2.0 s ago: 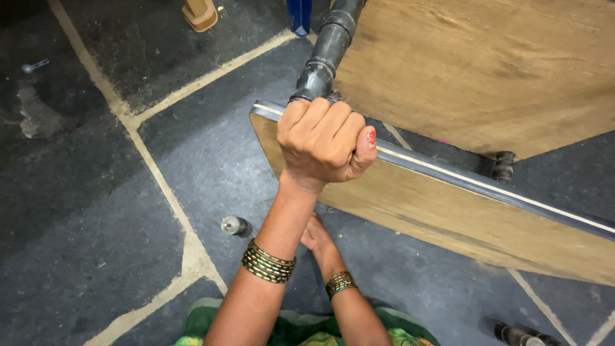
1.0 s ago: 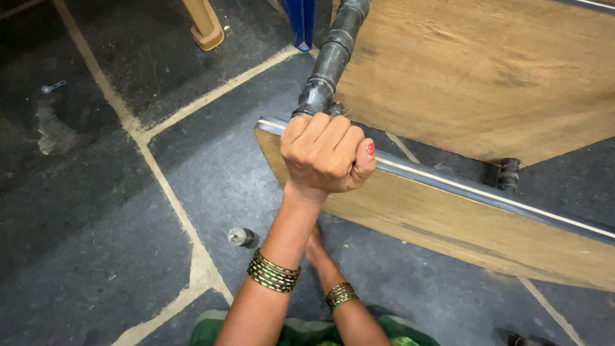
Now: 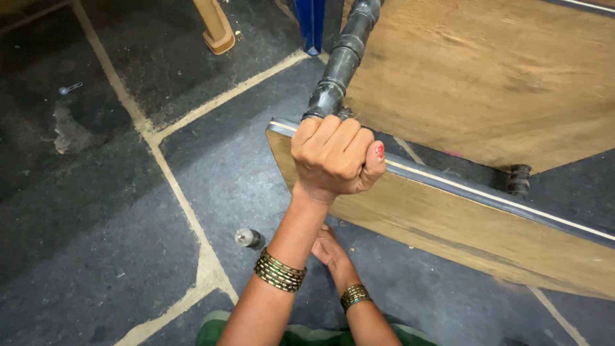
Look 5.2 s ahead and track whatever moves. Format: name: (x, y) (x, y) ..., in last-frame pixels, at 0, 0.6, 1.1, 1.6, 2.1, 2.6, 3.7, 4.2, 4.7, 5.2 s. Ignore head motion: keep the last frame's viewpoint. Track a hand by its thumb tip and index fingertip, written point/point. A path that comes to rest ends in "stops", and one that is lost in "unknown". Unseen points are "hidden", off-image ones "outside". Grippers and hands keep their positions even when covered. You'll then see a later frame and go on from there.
wooden shelf board with orange patterned top: (432, 220) (441, 221) (444, 223) (453, 226) (453, 224) (447, 222) (441, 220) (444, 222) stops

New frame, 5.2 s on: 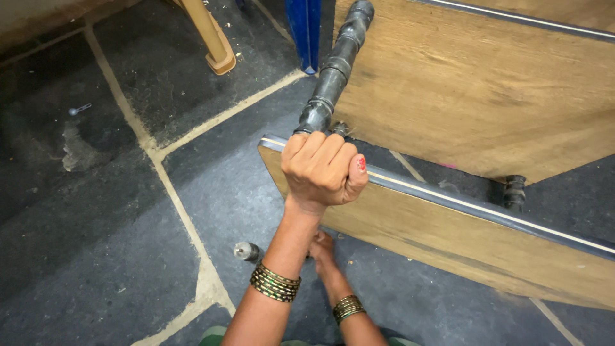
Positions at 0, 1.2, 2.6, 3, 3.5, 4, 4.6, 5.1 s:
wooden shelf board with orange patterned top: (428, 228) (429, 229) (422, 223) stops

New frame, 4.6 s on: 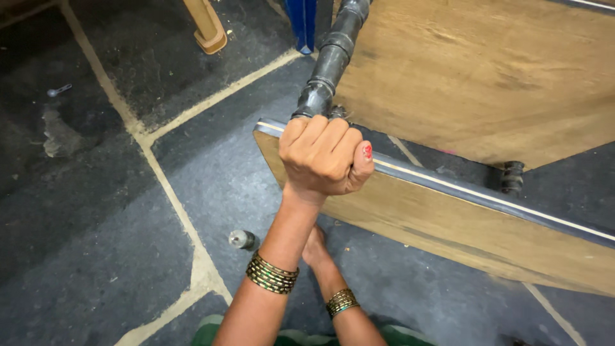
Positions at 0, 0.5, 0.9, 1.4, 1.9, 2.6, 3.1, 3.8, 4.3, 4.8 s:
wooden shelf board with orange patterned top: (425, 216) (428, 218) (428, 219) (420, 215) (420, 216) (430, 218) stops

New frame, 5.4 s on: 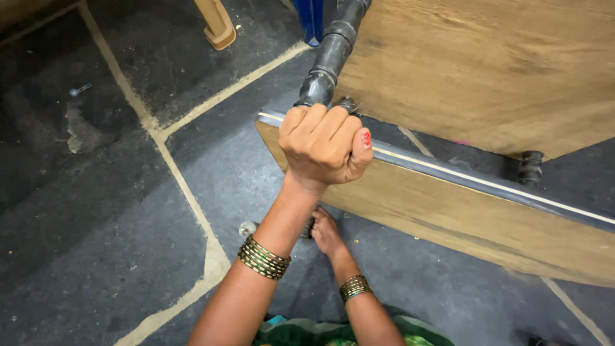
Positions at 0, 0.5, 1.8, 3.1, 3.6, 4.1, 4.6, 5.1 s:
wooden shelf board with orange patterned top: (430, 208) (436, 210) (409, 207) (446, 216) (455, 220) (447, 217) stops
right hand: (312, 210)/(308, 206) (305, 215)/(307, 213) (309, 212)/(304, 206) (314, 209)/(309, 211) (311, 215)/(309, 215) (314, 211)/(314, 219) (313, 211)/(309, 213) (306, 219)/(306, 223)

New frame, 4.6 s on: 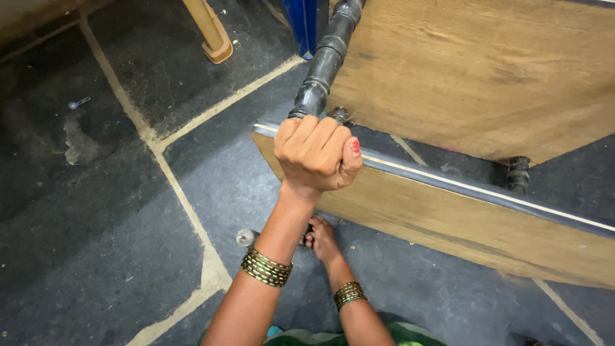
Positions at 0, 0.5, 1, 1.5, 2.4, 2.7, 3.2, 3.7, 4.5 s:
wooden shelf board with orange patterned top: (427, 214) (426, 213) (419, 209) (417, 211) (494, 236) (488, 235) (480, 242) stops
left hand: (356, 133)/(339, 148) (355, 132)/(339, 147) (356, 130)/(338, 148) (356, 131)/(340, 149) (355, 147)/(339, 164) (351, 162)/(334, 177) (342, 184)/(333, 195) (319, 214)/(315, 212) (324, 205)/(317, 196)
right hand: (310, 218)/(306, 220) (303, 227)/(303, 230) (281, 233)/(288, 223) (280, 240)/(287, 230) (549, 280)/(589, 258) (547, 271)/(607, 243) (539, 282)/(583, 267) (541, 309)/(583, 294) (559, 303)/(604, 288)

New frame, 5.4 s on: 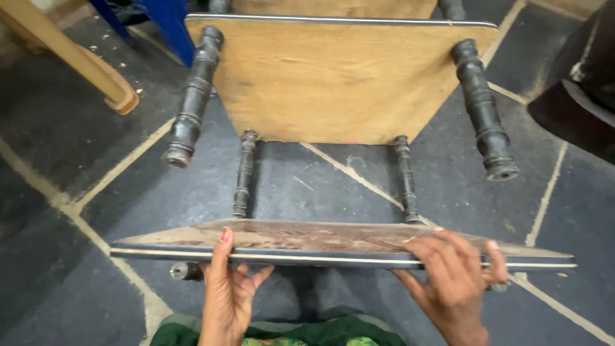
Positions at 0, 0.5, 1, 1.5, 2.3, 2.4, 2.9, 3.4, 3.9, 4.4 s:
wooden shelf board with orange patterned top: (332, 240) (331, 248) (355, 259) (389, 248) (392, 233) (392, 237) (390, 240) (396, 240) (397, 240) (409, 243)
left hand: (229, 239)/(227, 234) (250, 255)/(252, 256) (256, 281)/(261, 277) (291, 263)/(295, 251) (305, 272)/(302, 249) (305, 274)/(303, 252) (311, 271)/(310, 254) (340, 276)/(335, 261) (384, 325)/(376, 287) (355, 298)/(366, 272)
right hand: (396, 266)/(414, 248) (446, 279)/(465, 271) (513, 331)/(534, 313) (551, 322)/(566, 319) (540, 284)/(545, 296) (538, 284)/(544, 294) (533, 285)/(552, 303) (522, 295)/(579, 338) (530, 292)/(573, 326) (521, 294)/(606, 333)

